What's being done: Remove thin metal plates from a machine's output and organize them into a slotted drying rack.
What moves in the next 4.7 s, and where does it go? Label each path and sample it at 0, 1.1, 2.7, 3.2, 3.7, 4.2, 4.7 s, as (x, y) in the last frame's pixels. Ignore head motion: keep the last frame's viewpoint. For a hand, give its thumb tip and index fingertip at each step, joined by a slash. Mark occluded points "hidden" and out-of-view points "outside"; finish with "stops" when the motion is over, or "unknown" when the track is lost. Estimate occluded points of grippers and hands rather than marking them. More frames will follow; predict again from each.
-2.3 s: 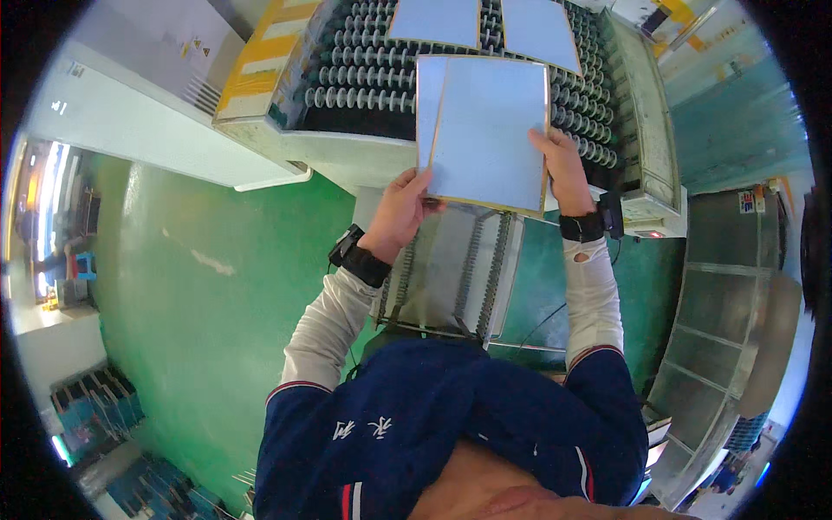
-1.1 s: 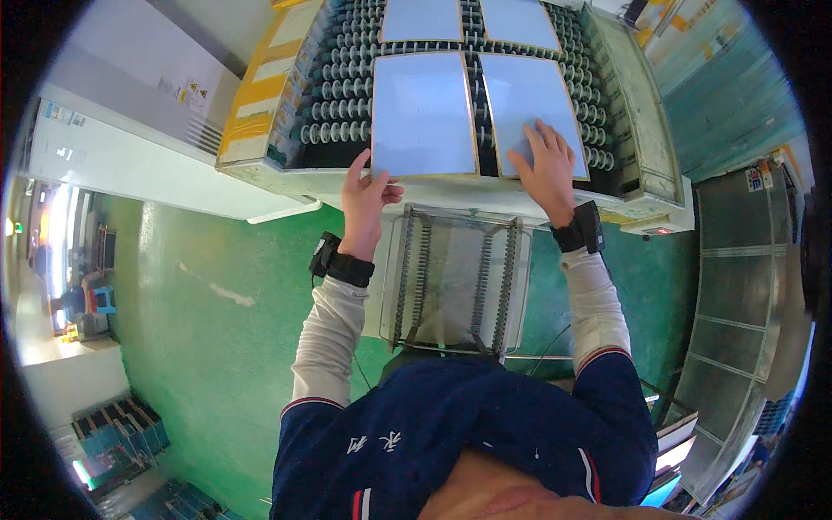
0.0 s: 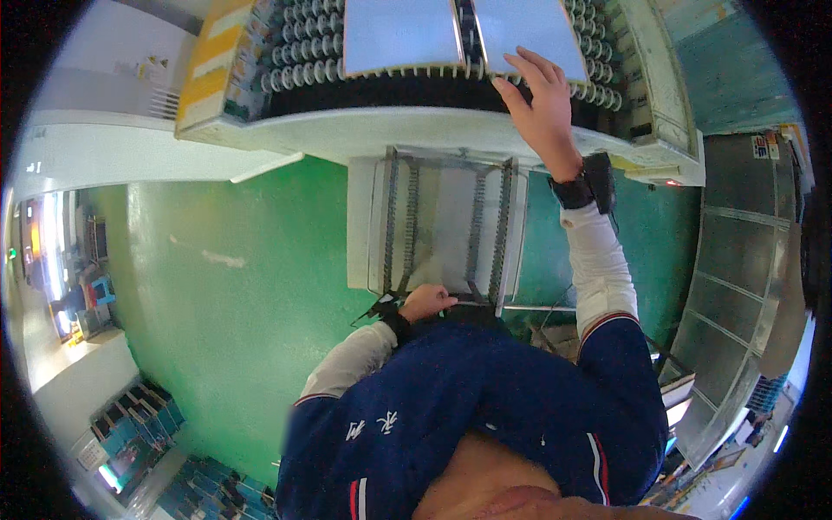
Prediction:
slotted metal rack: (447, 231) (438, 244) (417, 268) (412, 274) (411, 277) (420, 264) (413, 283)
left hand: (455, 297)/(444, 297) (435, 297)/(437, 302) (397, 312)/(385, 312) stops
right hand: (498, 86)/(510, 60) (467, 157)/(478, 154) (439, 167)/(442, 164) (438, 173)/(440, 171) (427, 180)/(436, 181) (443, 159)/(448, 160) (427, 174)/(429, 176)

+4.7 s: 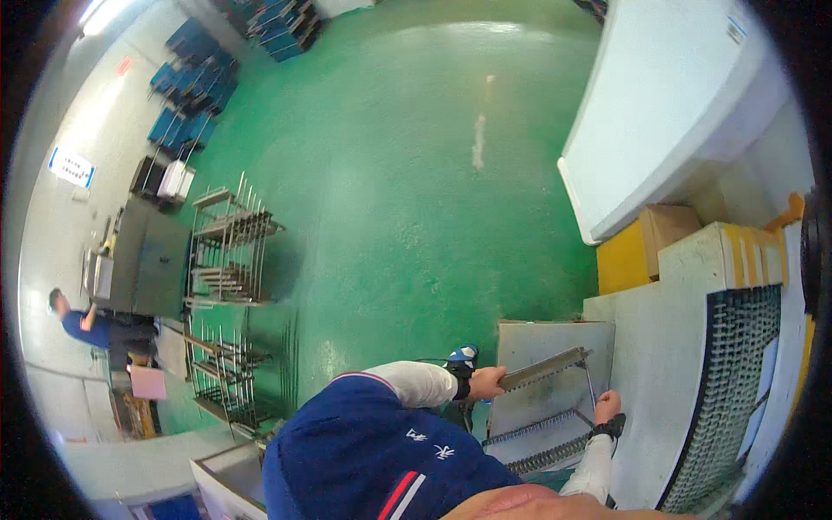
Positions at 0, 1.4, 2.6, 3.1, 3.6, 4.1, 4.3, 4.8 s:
slotted metal rack: (539, 412) (551, 410) (259, 251) (197, 237) (178, 246) (194, 244) (198, 246) (203, 248)
left hand: (502, 391)/(500, 380) (520, 401)/(519, 399) (228, 277)/(234, 284) (168, 278)/(173, 287) (173, 301)/(178, 304) (205, 306)/(210, 308) (208, 304)/(214, 308) (211, 302)/(211, 308)
right hand: (605, 399)/(603, 401) (559, 426)/(565, 432) (343, 244)/(356, 238) (258, 204)/(268, 194) (201, 189)/(205, 177) (202, 196)/(206, 186) (207, 199)/(212, 188) (220, 201)/(222, 190)

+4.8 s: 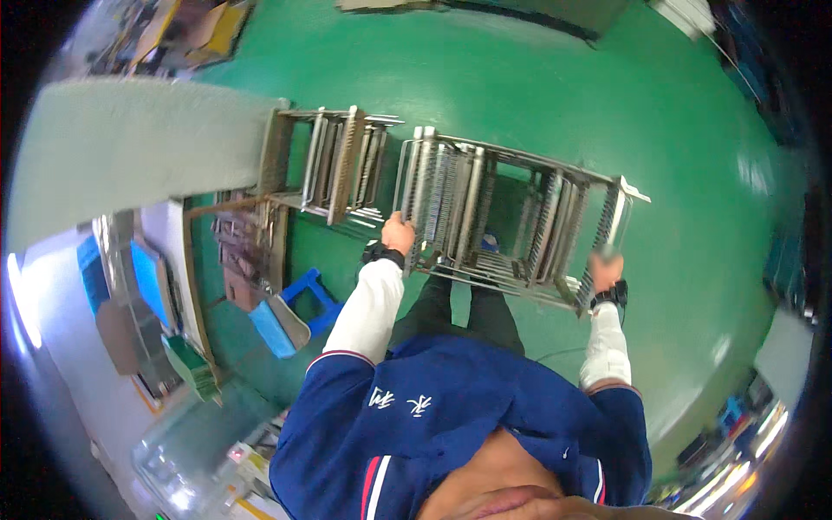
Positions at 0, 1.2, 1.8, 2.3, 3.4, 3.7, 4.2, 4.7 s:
slotted metal rack: (511, 221) (547, 303) stops
left hand: (407, 222)/(401, 214) (366, 343)/(374, 344) (340, 358)/(351, 356) (364, 348)/(366, 347) (359, 394)/(363, 392) (337, 403)/(342, 401) (309, 411)/(314, 409) (306, 414)/(310, 412)
right hand: (595, 255)/(615, 254) (415, 259)/(422, 248) (304, 319)/(310, 310) (284, 320)/(287, 313) (293, 353)/(293, 341) (291, 339)/(292, 336) (300, 336)/(300, 329) (295, 344)/(296, 341)

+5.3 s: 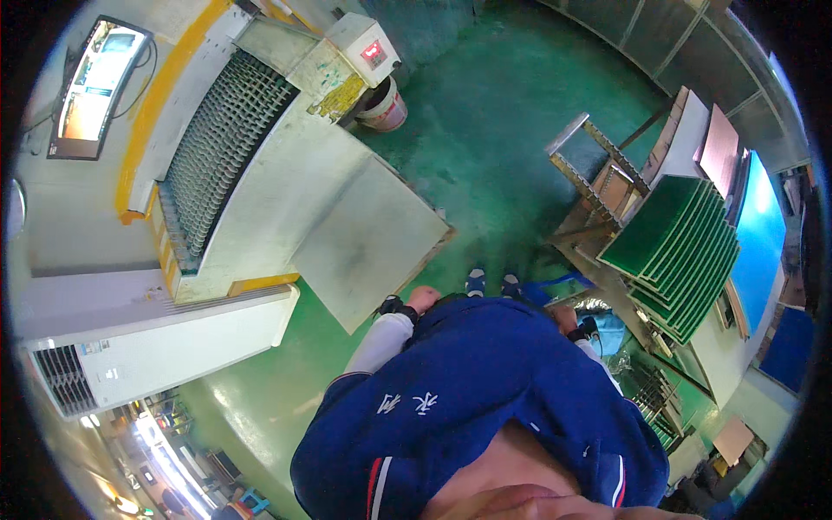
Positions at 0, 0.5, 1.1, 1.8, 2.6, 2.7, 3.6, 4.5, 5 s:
left hand: (439, 295)/(437, 298) (458, 316)/(455, 322) (453, 351)/(451, 352) (412, 370)/(420, 378) (420, 372)/(424, 374) (416, 366)/(425, 367) (430, 371)/(436, 373) (403, 363)/(401, 361) (404, 361)/(402, 359)
right hand: (550, 312)/(550, 313) (558, 323)/(563, 323) (547, 300)/(551, 296) (503, 299)/(509, 293) (472, 269)/(476, 256) (473, 262)/(477, 249) (468, 259)/(470, 247) (479, 290)/(485, 289) (489, 297)/(495, 293)

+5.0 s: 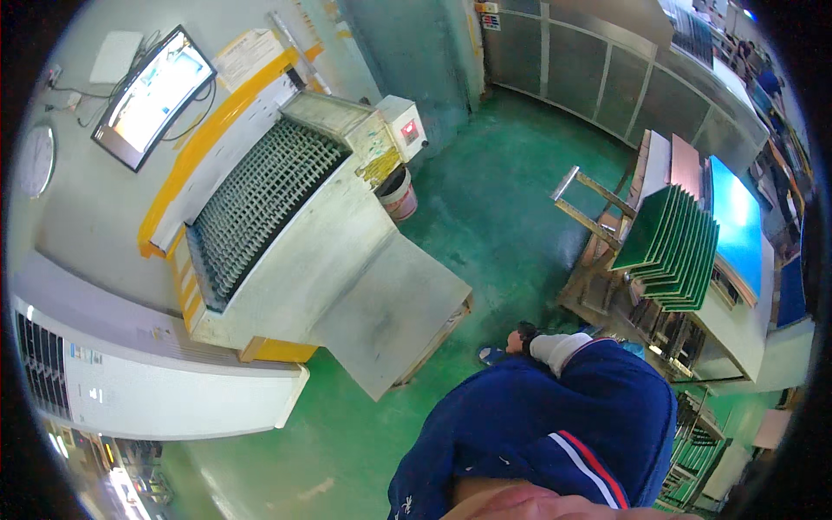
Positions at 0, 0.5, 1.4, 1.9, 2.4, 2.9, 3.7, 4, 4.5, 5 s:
right hand: (511, 351)/(516, 347) (506, 349)/(509, 342) (513, 316)/(517, 315) (503, 293)/(502, 298) (460, 303)/(460, 312) (439, 363)/(442, 365) (420, 389)/(416, 390) (419, 395)/(414, 395) (435, 389)/(431, 391) (433, 372)/(428, 375)

